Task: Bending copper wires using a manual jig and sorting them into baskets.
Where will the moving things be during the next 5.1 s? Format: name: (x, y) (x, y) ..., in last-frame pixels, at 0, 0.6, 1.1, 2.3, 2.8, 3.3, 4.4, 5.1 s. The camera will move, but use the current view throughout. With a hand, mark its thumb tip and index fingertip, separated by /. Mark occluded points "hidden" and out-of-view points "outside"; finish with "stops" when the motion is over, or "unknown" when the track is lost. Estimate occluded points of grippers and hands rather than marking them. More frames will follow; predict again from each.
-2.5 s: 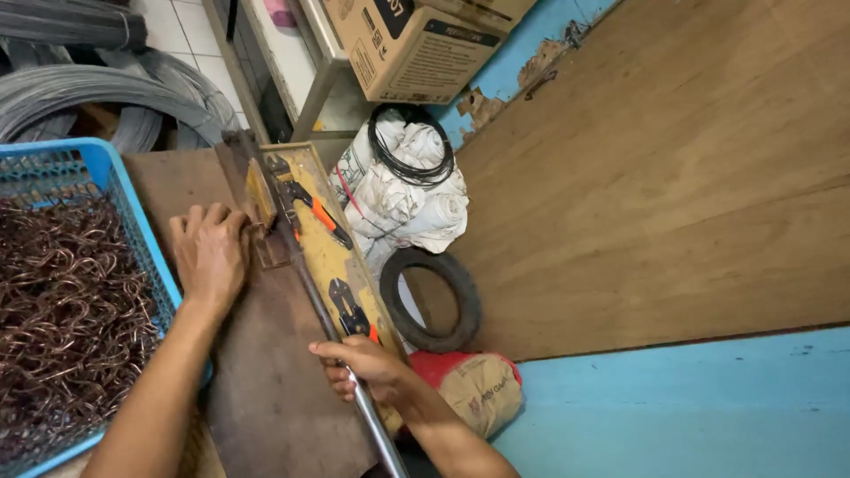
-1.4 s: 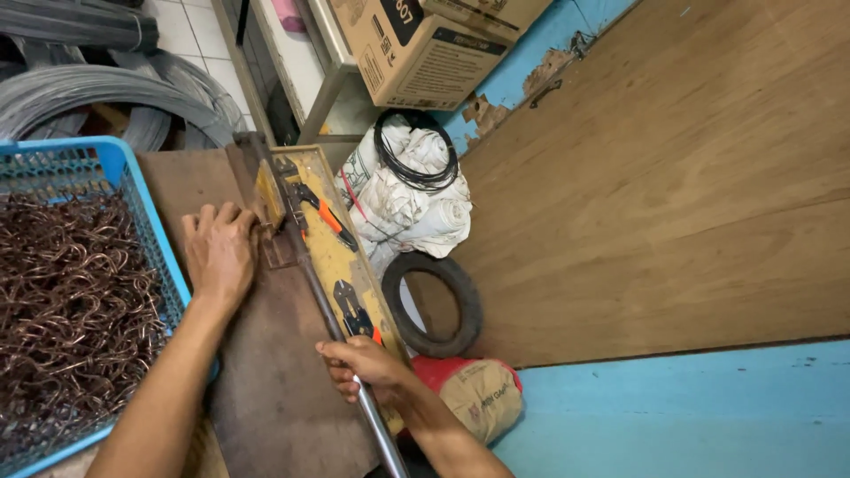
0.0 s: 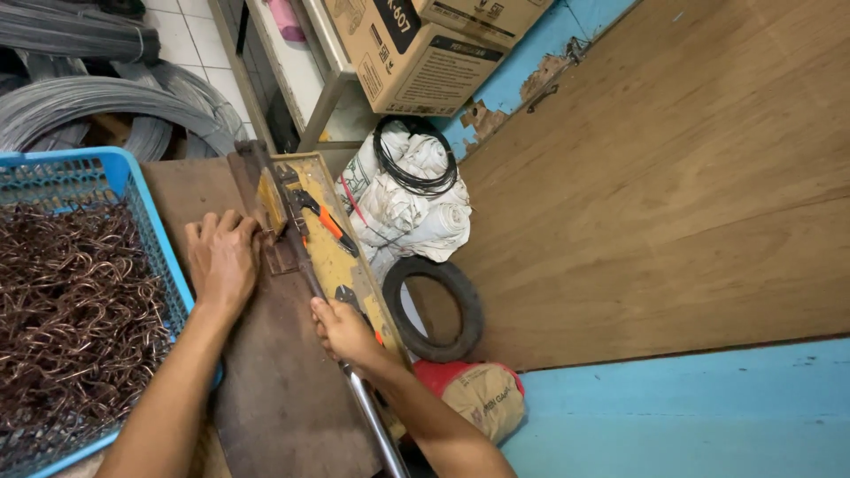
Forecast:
short copper wire piece: (267, 235) (271, 229) (267, 235) hidden hidden hidden (275, 260) hidden
left hand: (259, 236)/(251, 236) (261, 230)/(253, 228) (258, 235)/(251, 229) (258, 225)/(255, 217) (258, 225)/(249, 212) (256, 228)/(256, 225) (262, 260)/(261, 262) (130, 320)/(114, 315)
right hand: (317, 298)/(314, 319) (312, 305)/(327, 307) (304, 310)/(325, 300) (316, 313)/(324, 317) (315, 312)/(329, 313) (320, 325)/(337, 313) (321, 306)/(336, 321) (327, 320)/(336, 322)

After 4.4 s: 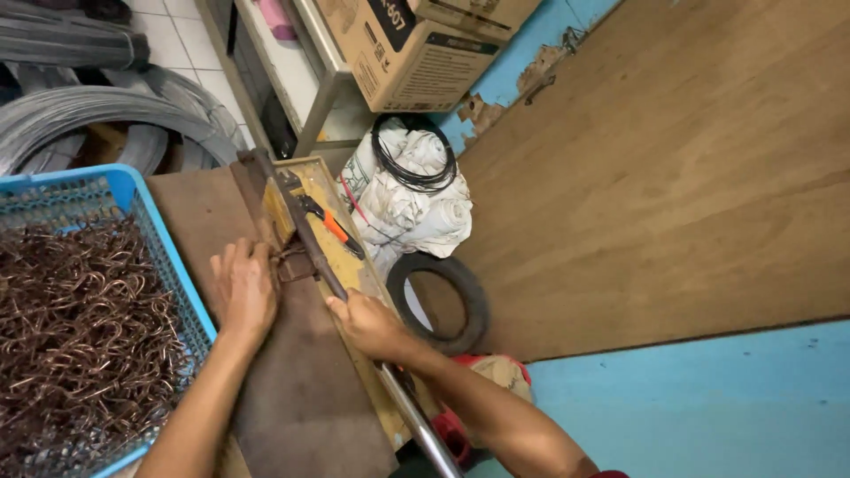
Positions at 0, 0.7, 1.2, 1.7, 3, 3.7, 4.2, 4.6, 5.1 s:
long steel lever of bending jig: (347, 304) (342, 306) (342, 314) (340, 315) (344, 331) stops
left hand: (269, 258)/(267, 260) (147, 322)/(131, 317) (62, 356)/(41, 362) (26, 365)/(6, 361) (25, 345)/(2, 343) (19, 345)/outside (23, 350)/(2, 344) (17, 351)/outside (6, 364)/outside
right hand: (330, 300)/(345, 314) (336, 314)/(344, 315) (334, 317)/(343, 321) (333, 317)/(339, 320) (331, 367)/(347, 374) (331, 361)/(336, 376) (331, 362)/(346, 383) stops

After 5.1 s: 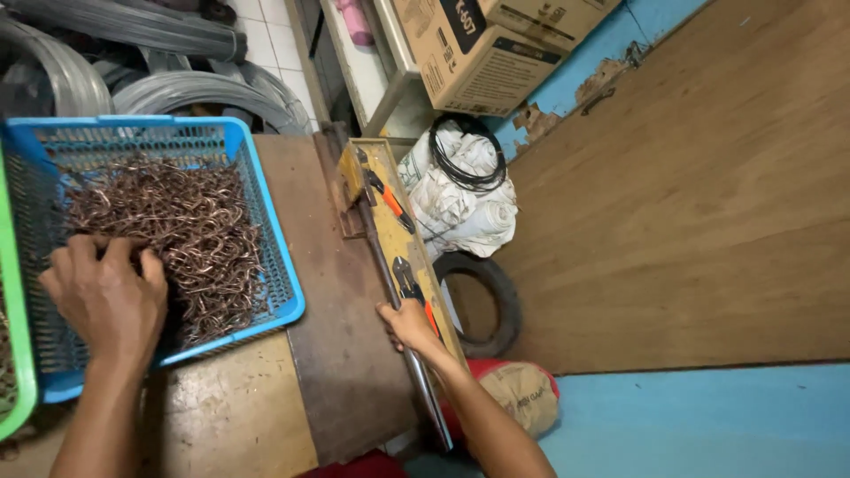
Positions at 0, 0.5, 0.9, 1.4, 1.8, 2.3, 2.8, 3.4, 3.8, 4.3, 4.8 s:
short copper wire piece: hidden hidden hidden hidden hidden outside outside (240, 260) (349, 246) (347, 241) (342, 223)
left hand: (143, 251)/(126, 244) (139, 280)/(128, 271) (37, 320)/(17, 296) outside (8, 348)/outside (8, 342)/outside outside (260, 270)/(256, 266) (323, 255)/(318, 247) (321, 248)/(319, 248) (320, 232)/(314, 230)
right hand: (381, 308)/(390, 325) (382, 307)/(390, 322) (275, 291)/(294, 244) outside outside outside (57, 284)/(46, 271) (318, 267)/(316, 242) (382, 300)/(383, 307) (388, 293)/(388, 306) (389, 295)/(396, 314)

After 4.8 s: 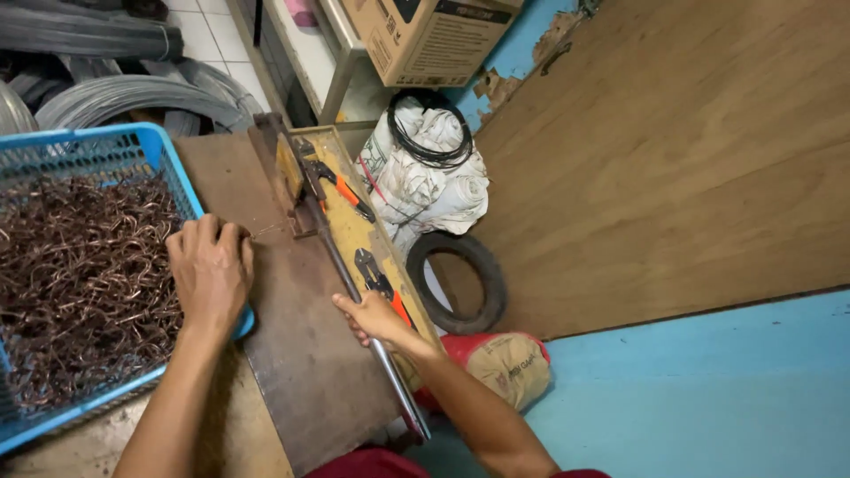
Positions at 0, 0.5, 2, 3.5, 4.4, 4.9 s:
long steel lever of bending jig: (351, 287) (357, 270) (349, 270) (341, 272) stops
short copper wire piece: (270, 230) (283, 212) (290, 202) (293, 208) hidden hidden
left hand: (245, 242)/(237, 241) (261, 217)/(250, 214) (279, 196)/(266, 198) (281, 197)/(269, 197) (264, 184)/(263, 127) (271, 184)/(281, 170)
right hand: (338, 299)/(348, 318) (342, 297)/(361, 308) (342, 302)/(353, 307) (338, 294)/(353, 317) stops

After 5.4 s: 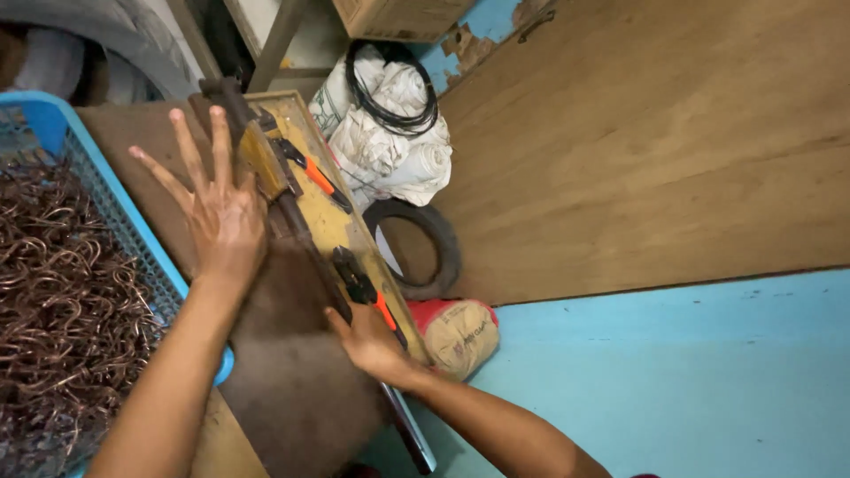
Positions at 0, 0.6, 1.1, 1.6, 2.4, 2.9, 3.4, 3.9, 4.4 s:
long steel lever of bending jig: (329, 283) (338, 282) (337, 281) (339, 287) (352, 287) (363, 288) (362, 288) (348, 287) (345, 307)
short copper wire piece: hidden hidden hidden hidden hidden (268, 210) (297, 235) (149, 285) outside
left hand: (232, 181)/(223, 111) (262, 184)/(257, 178) (258, 181)/(255, 181) (253, 179)/(220, 126) (242, 190)/(219, 151) (253, 203)/(252, 187) (281, 237)/(272, 241) (156, 294)/(140, 294) (5, 377)/outside
right hand: (332, 315)/(346, 326) (338, 304)/(352, 329) (337, 306)/(348, 330) (336, 308)/(343, 322) (350, 306)/(366, 330) (354, 302)/(373, 324) (355, 304)/(372, 326) (345, 313)/(354, 328) (338, 332)/(342, 338)

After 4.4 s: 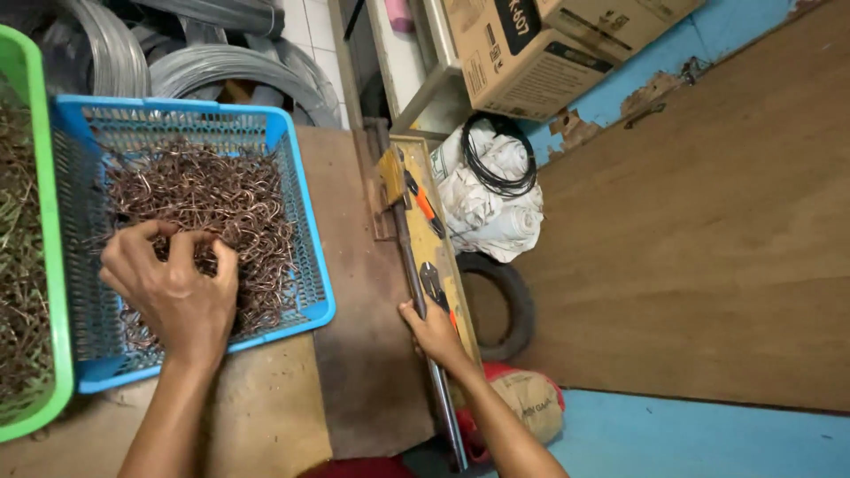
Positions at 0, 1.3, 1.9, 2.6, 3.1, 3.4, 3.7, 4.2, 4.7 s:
long steel lever of bending jig: (416, 289) (429, 273) (428, 275) (431, 278) (430, 280) (427, 284) (430, 287) (463, 273) (468, 269)
short copper wire piece: hidden hidden hidden (18, 259) (44, 247) (194, 235) (318, 231) (396, 216) (399, 205)
left hand: (209, 240)/(204, 245) (25, 300)/(38, 290) (41, 300)/(36, 294) outside (20, 282)/(2, 254) (151, 257)/(148, 242) (310, 231)/(304, 231) (379, 216)/(369, 216) (383, 206)/(376, 208)
right hand: (405, 307)/(407, 315) (421, 299)/(430, 300) (420, 301)/(429, 304) (423, 302)/(432, 306) (421, 302)/(430, 310) (416, 307)/(420, 310) (415, 310)/(418, 306) (443, 289)/(442, 288) (446, 286)/(449, 285)

